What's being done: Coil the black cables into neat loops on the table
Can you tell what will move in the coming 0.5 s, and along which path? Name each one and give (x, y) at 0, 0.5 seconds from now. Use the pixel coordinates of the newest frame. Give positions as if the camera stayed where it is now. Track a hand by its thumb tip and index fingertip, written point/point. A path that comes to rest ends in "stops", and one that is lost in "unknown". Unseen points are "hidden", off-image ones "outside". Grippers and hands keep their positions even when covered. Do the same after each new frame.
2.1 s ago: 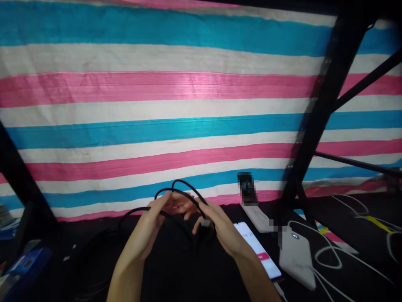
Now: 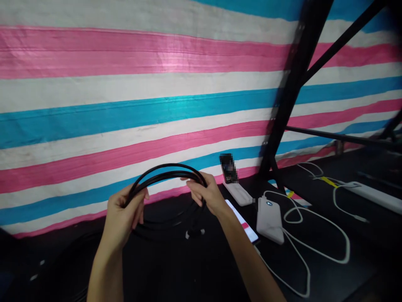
black coiled cable: (167, 198) (167, 216)
left hand: (149, 188)/(150, 194) (159, 196)/(159, 199)
right hand: (187, 187)/(182, 183) (171, 198)/(166, 184)

